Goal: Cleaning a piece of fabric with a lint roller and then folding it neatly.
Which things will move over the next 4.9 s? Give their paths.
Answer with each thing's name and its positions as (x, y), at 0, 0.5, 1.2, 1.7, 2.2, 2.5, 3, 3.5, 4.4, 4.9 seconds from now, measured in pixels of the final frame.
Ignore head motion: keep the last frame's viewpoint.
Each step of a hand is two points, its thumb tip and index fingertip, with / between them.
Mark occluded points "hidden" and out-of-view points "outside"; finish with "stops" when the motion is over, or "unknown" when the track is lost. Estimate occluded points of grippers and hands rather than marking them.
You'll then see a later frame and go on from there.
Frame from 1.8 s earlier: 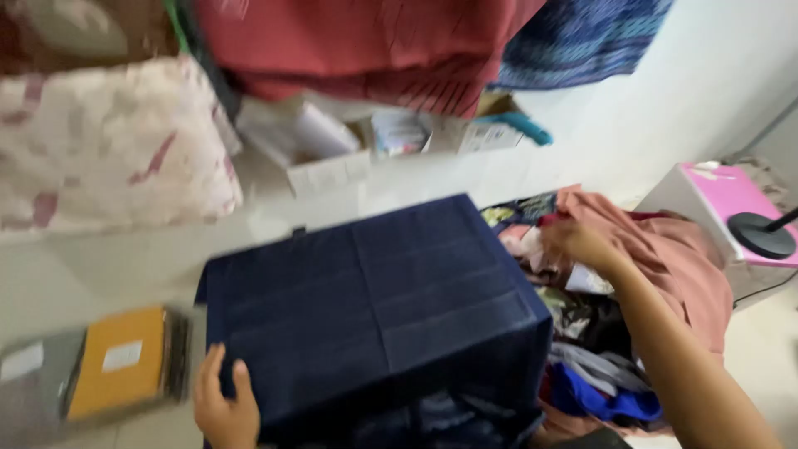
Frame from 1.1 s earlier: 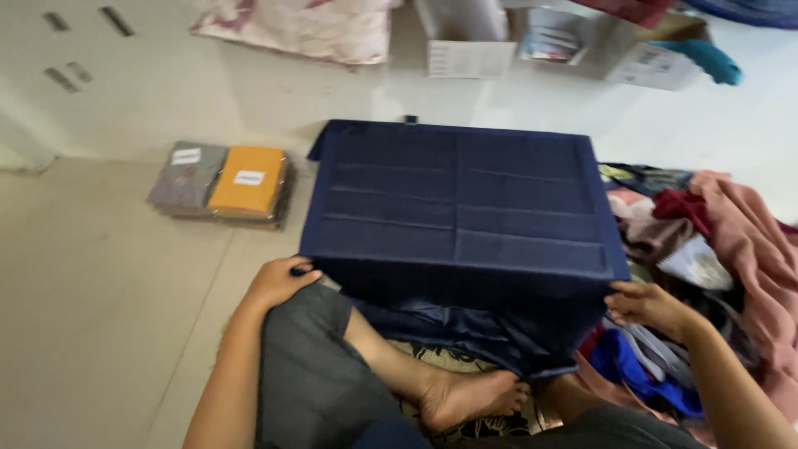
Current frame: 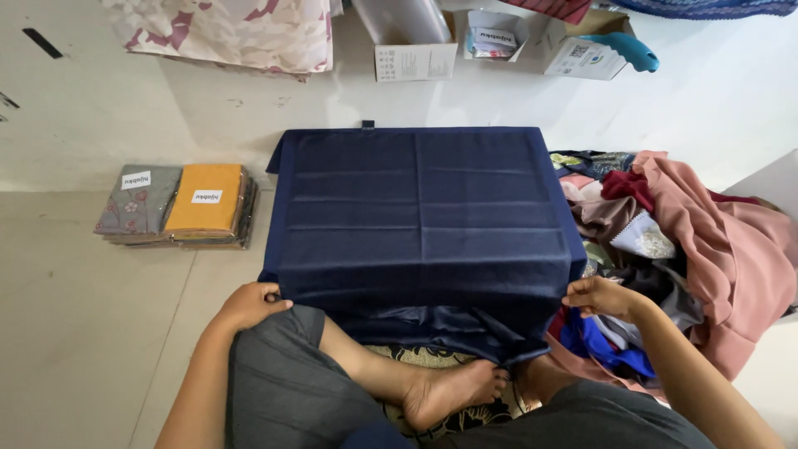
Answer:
navy satin fabric: (421, 249) (422, 253) (432, 219) (427, 212) (429, 218) (427, 198) (417, 215) stops
blue-handled lint roller: (618, 45) (618, 45) (618, 45) (618, 45) (618, 45) (618, 45) (609, 32) (486, 190) (399, 233) (369, 172)
left hand: (291, 305)/(284, 302) (272, 276)/(269, 287) (256, 101)/(244, 97) (301, 127)/(292, 125) (306, 134)/(304, 136) (313, 131)/(299, 126) (285, 205)/(282, 194) (288, 235)/(287, 226) (290, 224)/(289, 216) (331, 219)/(315, 195)
right hand: (563, 301)/(565, 302) (598, 269)/(584, 276) (643, 111)/(655, 103) (560, 128)/(571, 123) (544, 138)/(549, 135) (582, 129)/(585, 128) (615, 56)/(635, 42) (528, 211)/(522, 189) (430, 248)/(415, 228) (385, 192)/(383, 172)

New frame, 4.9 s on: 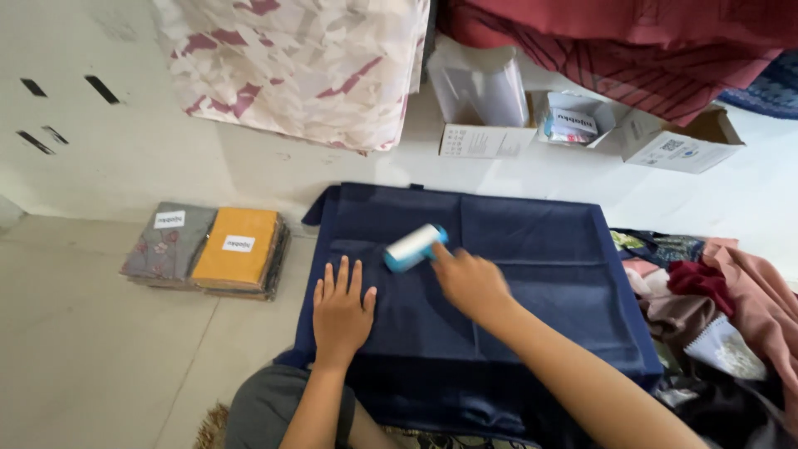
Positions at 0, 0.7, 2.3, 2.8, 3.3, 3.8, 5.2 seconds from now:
blue-handled lint roller: (424, 249) (520, 350) (517, 226) (563, 321) (545, 232) (584, 314) (649, 328)
left hand: (373, 290)/(359, 261) (373, 292)/(358, 263) (372, 297)/(361, 267) (363, 300)/(349, 268) (363, 300)/(350, 266) (361, 300)/(347, 269) (358, 296)/(343, 270)
right hand: (436, 267)/(434, 244) (540, 368)/(534, 342) (520, 255)/(520, 227) (583, 348)/(582, 333) (548, 255)/(557, 241) (598, 333)/(602, 315) (686, 337)/(676, 315)

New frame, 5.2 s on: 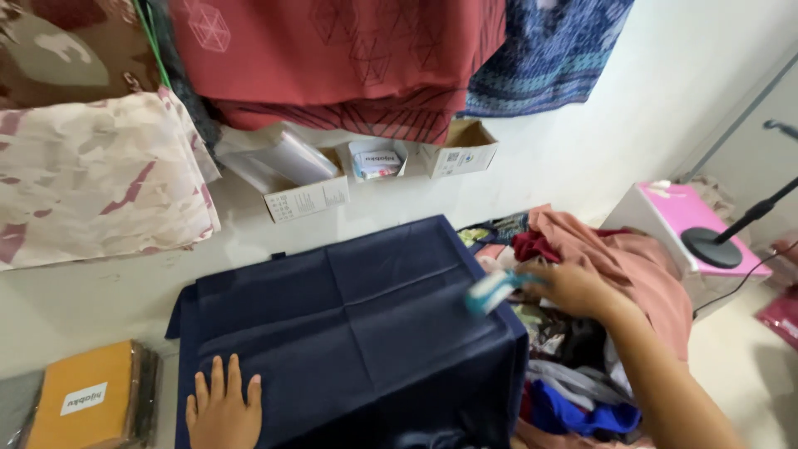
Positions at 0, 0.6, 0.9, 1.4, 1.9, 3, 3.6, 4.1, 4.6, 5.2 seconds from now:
navy satin fabric: (355, 343) (355, 343) (355, 343) (355, 343) (367, 362) (365, 372) (365, 359) (362, 314) (360, 319) (346, 326)
blue-handled lint roller: (499, 289) (485, 134) (482, 148) stops
left hand: (256, 376)/(232, 357) (260, 355)/(233, 337) (261, 351)/(231, 335) (188, 423)/(196, 408) outside outside (149, 385)/(129, 375) (172, 271)/(159, 270) (206, 272)/(196, 275) (181, 281)/(166, 282)
right hand: (523, 285)/(515, 271) (498, 141)/(500, 128) (493, 146)/(497, 136) (508, 297)/(522, 310) (520, 342)/(514, 339) (521, 360)/(531, 351) (528, 259)/(529, 247) (474, 196)/(472, 193) (451, 210)/(451, 208) (487, 204)/(486, 199)

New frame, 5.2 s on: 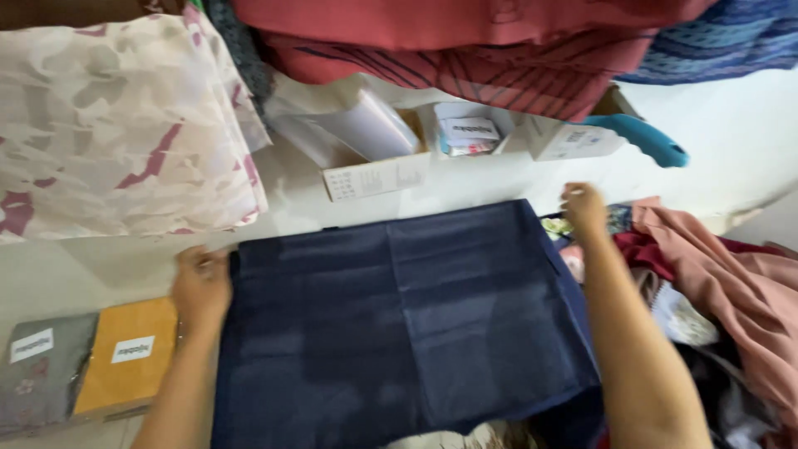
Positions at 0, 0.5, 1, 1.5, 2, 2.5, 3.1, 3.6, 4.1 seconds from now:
blue-handled lint roller: (626, 131) (604, 134) (442, 394) (232, 402) (389, 439) (281, 295) (402, 409) (382, 265) (442, 348)
left hand: (221, 253)/(206, 252) (184, 378)/(178, 369) (222, 415)/(222, 412) (186, 440)/(195, 421) (217, 402)/(210, 388) (257, 351)/(242, 322) (258, 352)/(239, 324) (258, 355)/(242, 328) (256, 354)/(235, 325)
right hand: (568, 194)/(566, 187) (610, 149)/(620, 124) (505, 397)/(488, 357) (298, 397)/(265, 370) outside/(416, 403) (306, 313)/(304, 283) (425, 419)/(423, 380) (396, 280)/(404, 260) (460, 370)/(466, 345)

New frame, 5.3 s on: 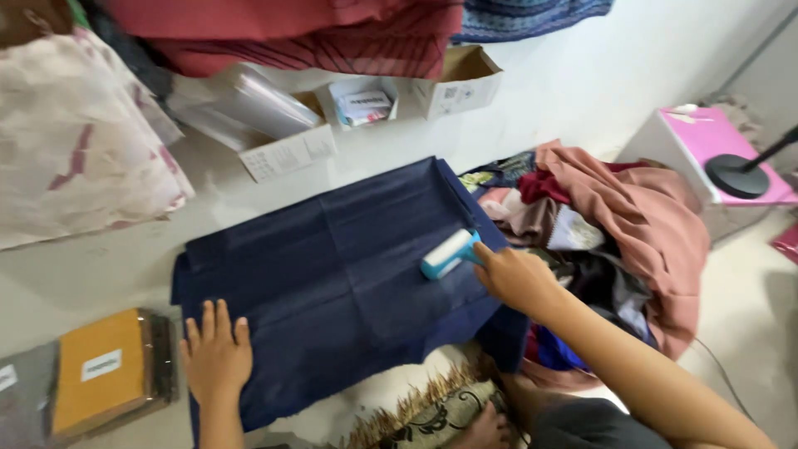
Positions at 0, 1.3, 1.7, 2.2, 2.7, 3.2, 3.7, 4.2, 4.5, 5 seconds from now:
navy satin fabric: (343, 274) (343, 274) (343, 274) (343, 274) (343, 274) (343, 274) (352, 280) (351, 264) (352, 267) (346, 248)
blue-handled lint roller: (458, 253) (498, 230) (536, 263) (505, 46) (490, 77) stops
left hand: (242, 323)/(218, 302) (243, 323)/(218, 302) (242, 322)/(221, 304) (257, 313)/(248, 305) (265, 315)/(261, 303) (278, 361)/(278, 353) (310, 398)/(296, 369) (248, 389)/(257, 366) (211, 380)/(210, 382) (198, 270)/(193, 278)
right hand: (476, 271)/(483, 254) (517, 245)/(517, 226) (561, 270)/(555, 248) (533, 57)/(533, 44) (536, 43)/(520, 86) (521, 283)/(497, 287) (500, 265)/(496, 258) (495, 227)/(494, 229) (501, 222)/(501, 222) (467, 178)/(470, 174)

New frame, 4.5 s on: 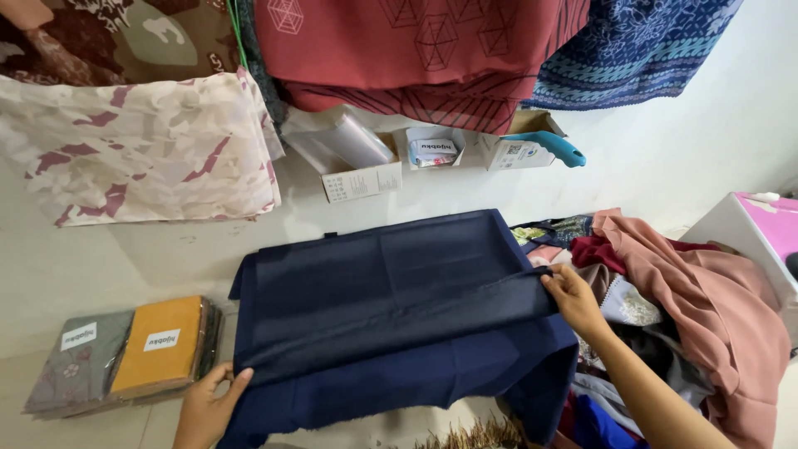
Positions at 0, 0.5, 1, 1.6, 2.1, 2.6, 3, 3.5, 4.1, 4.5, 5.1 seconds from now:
navy satin fabric: (391, 293) (388, 274) (386, 276) (397, 373) outside (408, 437) (392, 298) (390, 296) (389, 301) stops
blue-handled lint roller: (550, 143) (550, 143) (550, 143) (550, 143) (550, 143) (550, 143) (550, 143) (550, 143) (550, 143) (550, 143) (544, 128)
left hand: (248, 372)/(246, 374) (258, 272)/(252, 278) (277, 275)/(269, 280) (264, 384)/(252, 387) (297, 448)/outside outside/(200, 436) (138, 227)/(139, 248) (262, 242)/(252, 248) (302, 272)/(287, 252) (308, 287)/(291, 265) (235, 343)/(230, 332)
right hand: (543, 277)/(543, 278) (514, 230)/(517, 227) (502, 245)/(500, 240) (537, 326)/(529, 318) (556, 395)/(549, 388) (606, 322)/(606, 315) (635, 162)/(642, 153) (495, 208)/(498, 208) (451, 243)/(452, 226) (493, 237)/(498, 229) (576, 140)/(570, 131)

